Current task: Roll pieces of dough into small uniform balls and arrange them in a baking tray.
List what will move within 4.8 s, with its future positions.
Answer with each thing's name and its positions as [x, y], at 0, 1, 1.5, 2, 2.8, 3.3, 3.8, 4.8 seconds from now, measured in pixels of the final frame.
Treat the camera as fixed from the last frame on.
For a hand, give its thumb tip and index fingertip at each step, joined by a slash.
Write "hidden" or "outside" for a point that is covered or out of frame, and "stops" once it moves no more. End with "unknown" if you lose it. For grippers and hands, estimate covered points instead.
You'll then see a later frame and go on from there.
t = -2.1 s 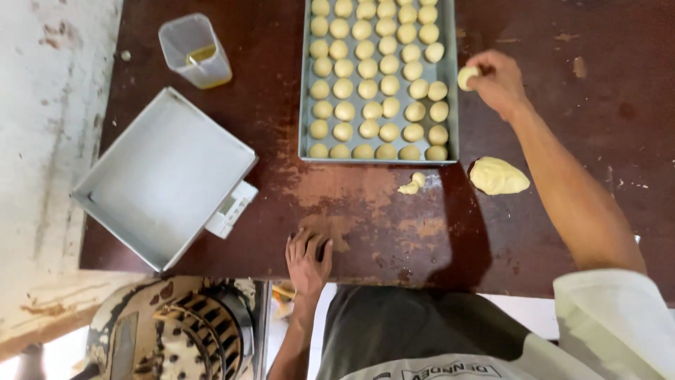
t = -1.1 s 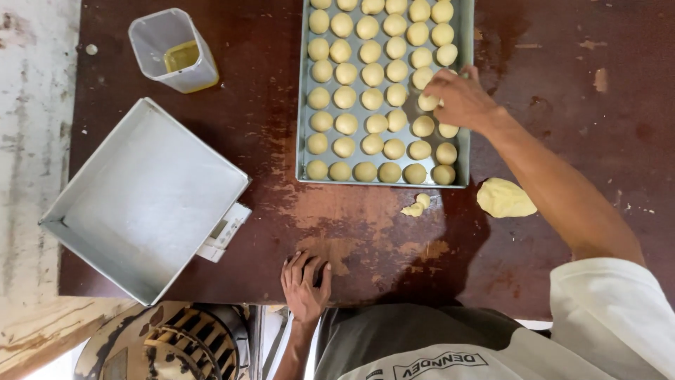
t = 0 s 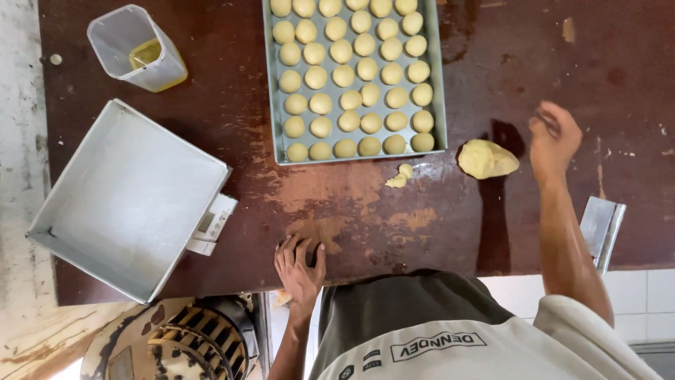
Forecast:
empty blue-grey baking tray: hidden hidden hidden hidden hidden outside outside [501, 50]
large piece of yellow dough: [486, 159] [507, 160] [525, 171] stops
left hand: [322, 245]/[312, 240] [487, 184]/[483, 152] [455, 222]/[463, 183] [324, 217]/[308, 198] [327, 223]/[305, 202] [319, 223]/[298, 205] [393, 212]/[386, 185] [352, 161]/[323, 82]
right hand: [533, 125]/[541, 105] [514, 196]/[527, 187] [510, 194]/[527, 184] [537, 202]/[553, 195] outside outside outside [581, 92]/[552, 72]

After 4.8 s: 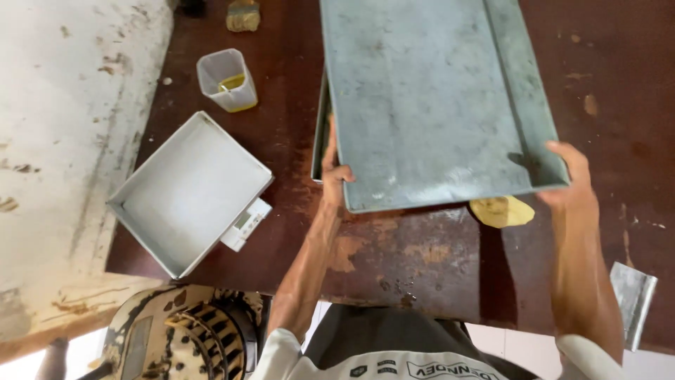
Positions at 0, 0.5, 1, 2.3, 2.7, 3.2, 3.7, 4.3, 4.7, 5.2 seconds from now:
empty blue-grey baking tray: [435, 90] [403, 64] [395, 120] stops
large piece of yellow dough: [502, 210] [502, 210] [502, 210] [477, 254] [484, 223] [473, 238] [502, 222] [484, 250] [441, 239] [396, 243]
left hand: [351, 183]/[336, 123] [327, 155]/[316, 106] [334, 149]/[305, 125] [462, 270]/[457, 262] [514, 233]/[503, 193] [467, 293]/[464, 243] [485, 243]/[476, 193] [426, 247]/[438, 239] [352, 242]/[366, 235] [404, 279]/[390, 241]
right hand: [551, 147]/[529, 132] [496, 140]/[502, 94] [515, 137]/[526, 124] [453, 294]/[470, 266] [459, 235]/[480, 200] [449, 275]/[470, 249] [545, 209]/[592, 205] [544, 289]/[552, 281] [529, 266]/[526, 242] [401, 266]/[418, 239]

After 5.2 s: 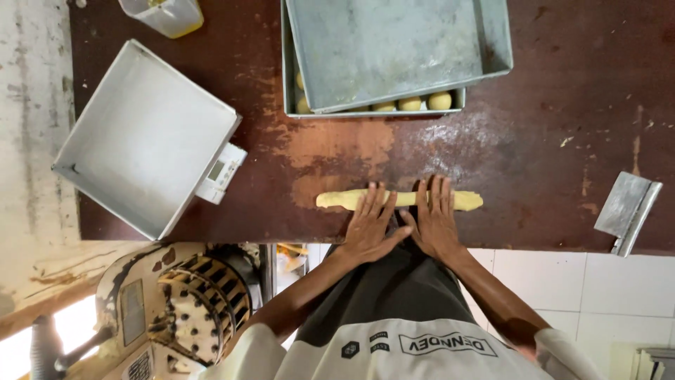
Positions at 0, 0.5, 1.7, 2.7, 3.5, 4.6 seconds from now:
large piece of yellow dough: [402, 199] [414, 180] [419, 204] [403, 201] [331, 192] [313, 179]
left hand: [409, 228]/[393, 187] [403, 216]/[368, 164] [364, 236]/[339, 199] [311, 208]/[315, 200] [361, 205]/[363, 198] [410, 192]/[424, 182]
right hand: [404, 209]/[423, 179] [430, 172]/[462, 137] [458, 228]/[483, 202] [485, 214]/[496, 210] [413, 206]/[400, 192] [417, 202]/[418, 186]

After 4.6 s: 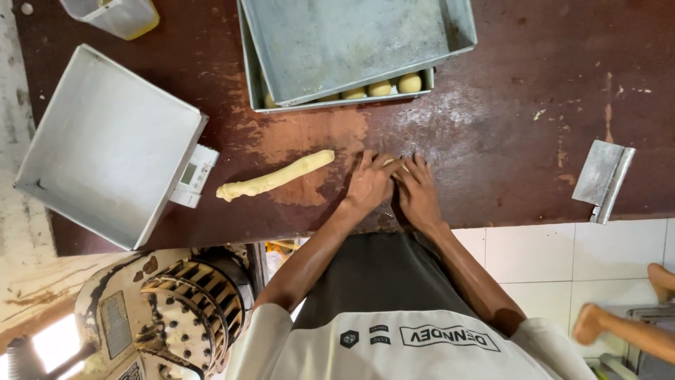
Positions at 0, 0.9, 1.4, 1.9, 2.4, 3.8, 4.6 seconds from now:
round dough ball: [406, 168] hidden hidden [446, 172] [462, 175] [456, 181] [468, 170]
round dough ball: [388, 164] [380, 185] [373, 187] [366, 189] [385, 183] hidden [364, 185]
left hand: [389, 174]/[401, 162] [410, 213]/[411, 194] [384, 217]/[386, 204] [377, 204]/[385, 196] [385, 185]/[389, 179] [406, 198]/[411, 180] [381, 193]/[379, 177]
right hand: [397, 183]/[396, 167] [420, 164]/[428, 151] [431, 184]/[433, 171] [429, 177]/[429, 165] [456, 165]/[457, 162] [448, 159]/[455, 153] [457, 158]/[461, 154]

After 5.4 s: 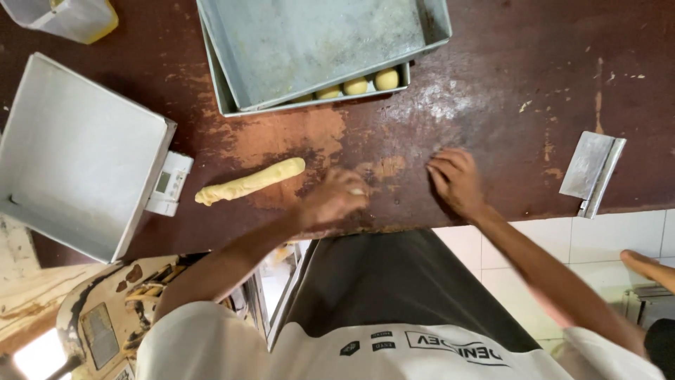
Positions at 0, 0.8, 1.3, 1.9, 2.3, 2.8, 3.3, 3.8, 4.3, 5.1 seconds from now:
large piece of yellow dough: [251, 184] [251, 184] [251, 184] [251, 184] [251, 184] [251, 184] [247, 177] [304, 176] [359, 161] [345, 127]
round dough ball: hidden hidden [470, 147] [460, 109] [451, 75] [438, 28] stops
round dough ball: [355, 191] [357, 186] [359, 183] [349, 185] [385, 94] [403, 41] stops
left hand: [371, 205]/[375, 194] [412, 201]/[409, 179] [363, 190]/[363, 174] [352, 192]/[352, 172] [389, 108]/[390, 84] [422, 58]/[420, 13] [239, 159]/[238, 142] [266, 187]/[274, 185] [368, 159]/[371, 143] [351, 127]/[349, 121]
right hand: [426, 166]/[429, 161] [412, 135]/[418, 127] [460, 152]/[476, 134] [403, 37]/[434, 60] [421, 33]/[432, 34] [576, 117]/[559, 106] [349, 165]/[344, 147] [357, 174]/[347, 163] [404, 165]/[403, 137] [409, 110]/[415, 83]

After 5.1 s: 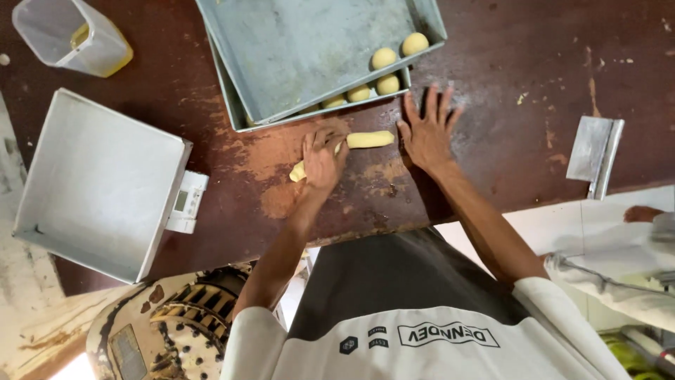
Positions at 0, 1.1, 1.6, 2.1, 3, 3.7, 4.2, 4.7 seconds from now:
large piece of yellow dough: [342, 145] [342, 175] [316, 176] stops
short oblong dough piece: hidden [389, 154] [408, 169] [423, 152] [376, 177] stops
small dough piece: hidden [438, 169] [445, 156] [452, 144] [454, 154] [464, 165] hidden hidden
left hand: [347, 145]/[345, 140] [391, 167]/[393, 140] [392, 181]/[408, 164] [409, 186]/[408, 148] [380, 193]/[382, 172] [381, 190]/[383, 158] [382, 183]/[383, 166] [386, 190]/[380, 170]
right hand: [400, 124]/[403, 99] [432, 170]/[435, 160] [427, 169]/[427, 151] [438, 146]/[433, 125] [456, 146]/[456, 137] [448, 151]/[457, 165] [435, 184]/[431, 174] [410, 181]/[418, 160]

